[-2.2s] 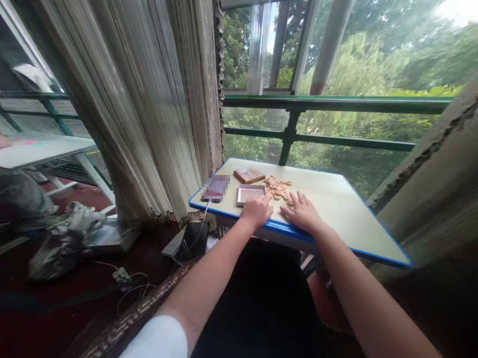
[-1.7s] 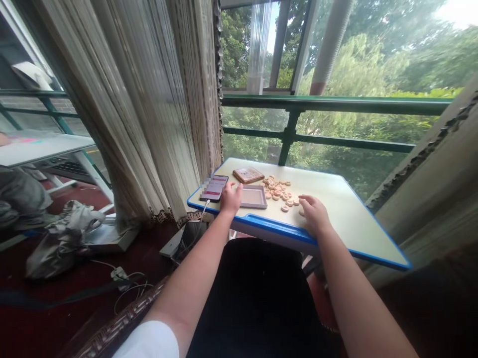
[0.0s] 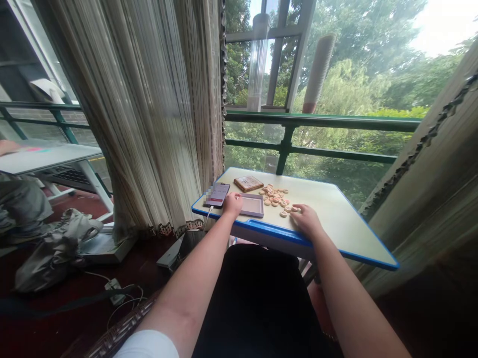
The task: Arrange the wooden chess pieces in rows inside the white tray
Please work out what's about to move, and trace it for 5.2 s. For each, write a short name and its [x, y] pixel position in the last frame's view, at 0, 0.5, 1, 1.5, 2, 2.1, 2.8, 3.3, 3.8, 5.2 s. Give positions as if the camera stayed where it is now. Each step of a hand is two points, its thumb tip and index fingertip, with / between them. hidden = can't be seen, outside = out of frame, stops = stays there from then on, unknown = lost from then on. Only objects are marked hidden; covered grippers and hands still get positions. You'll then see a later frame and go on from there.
white shallow tray: [250, 205] [251, 205] [252, 208] [254, 211] [254, 211] [258, 215] [267, 216] [276, 219] stops
left hand: [239, 197]/[241, 197] [240, 199]/[242, 196] [245, 203]/[246, 193] [247, 199]/[246, 197] [243, 203]/[246, 197] [245, 204]/[248, 199] [263, 204]/[261, 201] [268, 187]/[266, 187] [258, 182]/[260, 185] [270, 187]/[272, 186]
right hand: [293, 212]/[291, 206] [292, 210]/[290, 207] [294, 208]/[291, 207] [297, 206]/[292, 207] [301, 214]/[299, 206] [301, 213]/[300, 204] [284, 212]/[280, 201] [291, 202]/[284, 196] [293, 202]/[285, 201] [284, 198]/[280, 197]

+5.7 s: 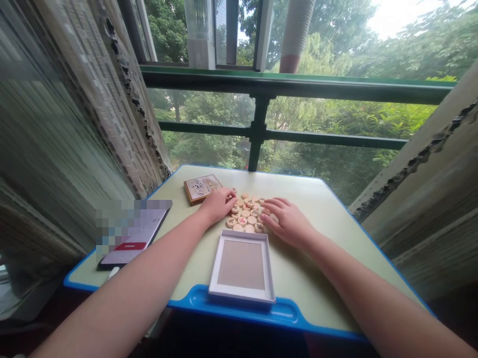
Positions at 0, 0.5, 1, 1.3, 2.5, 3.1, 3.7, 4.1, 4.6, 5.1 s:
left hand: [236, 198]/[236, 199] [231, 208]/[238, 201] [225, 202]/[233, 199] [226, 199]/[233, 198] [245, 228]/[233, 227] [243, 218]/[233, 218] [242, 208]/[229, 214] [242, 213]/[237, 210] stops
right hand: [259, 214]/[257, 206] [264, 211]/[262, 213] [259, 222]/[251, 222] [260, 219]/[253, 222] [264, 219]/[258, 221] [260, 223]/[256, 226] [253, 224]/[255, 223] [261, 212]/[260, 213] stops

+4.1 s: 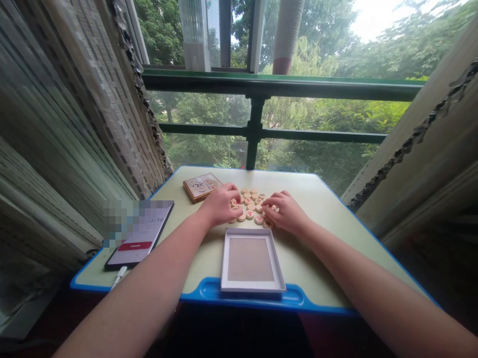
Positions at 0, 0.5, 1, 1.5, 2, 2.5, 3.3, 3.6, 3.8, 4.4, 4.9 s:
left hand: [244, 208]/[239, 205] [247, 209]/[243, 207] [244, 208]/[240, 208] [245, 208]/[243, 210] [245, 207]/[243, 210] [246, 210]/[245, 212] [253, 210]/[252, 215] [254, 210]/[252, 215] [254, 210]/[252, 215] [246, 209]/[243, 206] [245, 212]/[243, 210]
right hand: [262, 206]/[261, 208] [260, 210]/[263, 208] [259, 208]/[261, 208] [260, 211]/[262, 211] [265, 209]/[260, 208] [283, 201]/[279, 201] [283, 206]/[276, 204] [289, 204]/[278, 201] [286, 202]/[279, 201] [268, 205]/[258, 204] [252, 209]/[248, 209]

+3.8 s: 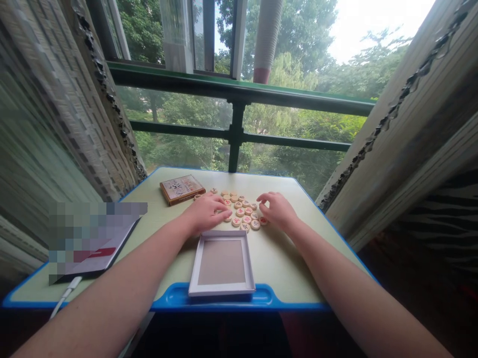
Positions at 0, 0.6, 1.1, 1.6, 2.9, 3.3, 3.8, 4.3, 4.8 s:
left hand: [230, 212]/[229, 216] [223, 210]/[220, 207] [221, 214]/[220, 212] [219, 221]/[221, 219] [224, 217]/[221, 215] [222, 209]/[221, 216] [220, 208]/[218, 209] [202, 195]/[203, 196] [204, 202]/[204, 203]
right hand: [263, 204]/[256, 202] [244, 206]/[236, 206] [229, 210]/[226, 211] [231, 209]/[233, 210] [249, 184]/[246, 194] [248, 186]/[246, 189] [245, 195]/[243, 199] [235, 196]/[236, 199] [234, 200]/[236, 202]

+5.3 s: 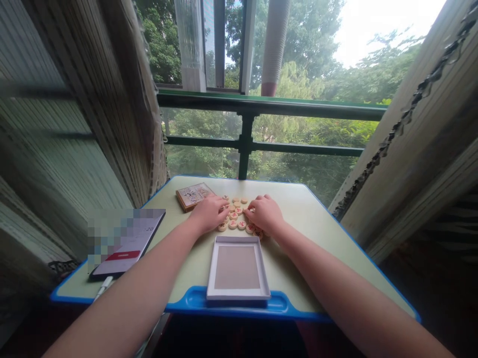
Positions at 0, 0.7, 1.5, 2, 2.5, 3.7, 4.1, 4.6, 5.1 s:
left hand: [230, 209]/[230, 206] [233, 206]/[234, 210] [236, 207]/[236, 214] [237, 207]/[238, 213] [236, 206]/[236, 212] [234, 201]/[232, 210] [233, 201]/[232, 211] [233, 200]/[230, 212] [233, 203]/[228, 215]
right hand: [246, 208]/[249, 211] [252, 204]/[252, 212] [246, 201]/[248, 200] [243, 205]/[246, 205] [245, 205]/[246, 205] [240, 206]/[238, 206] [240, 206]/[239, 206] [243, 203]/[240, 202] [251, 207]/[241, 207]

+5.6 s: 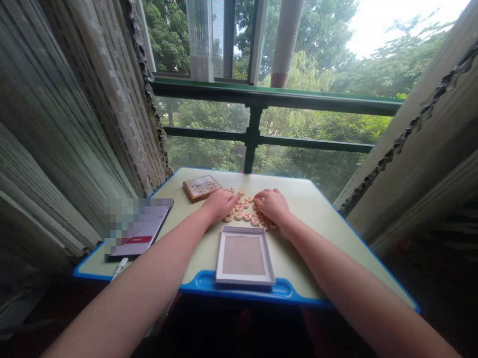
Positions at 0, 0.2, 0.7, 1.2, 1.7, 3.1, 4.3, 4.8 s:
round wooden chess piece with red character: hidden hidden hidden hidden hidden [260, 198] [230, 238] [226, 236]
left hand: [239, 195]/[234, 207] [239, 195]/[236, 205] [240, 203]/[239, 203] [236, 200]/[238, 200] [232, 202]/[239, 202] [232, 227]/[225, 228] [229, 229]/[224, 231] [228, 229]/[225, 232]
right hand: [257, 197]/[255, 199] [256, 197]/[255, 200] [264, 197]/[258, 196] [251, 205]/[246, 207] [249, 210]/[245, 209] [258, 195]/[259, 194] [233, 239]/[235, 237] [231, 237]/[228, 237]

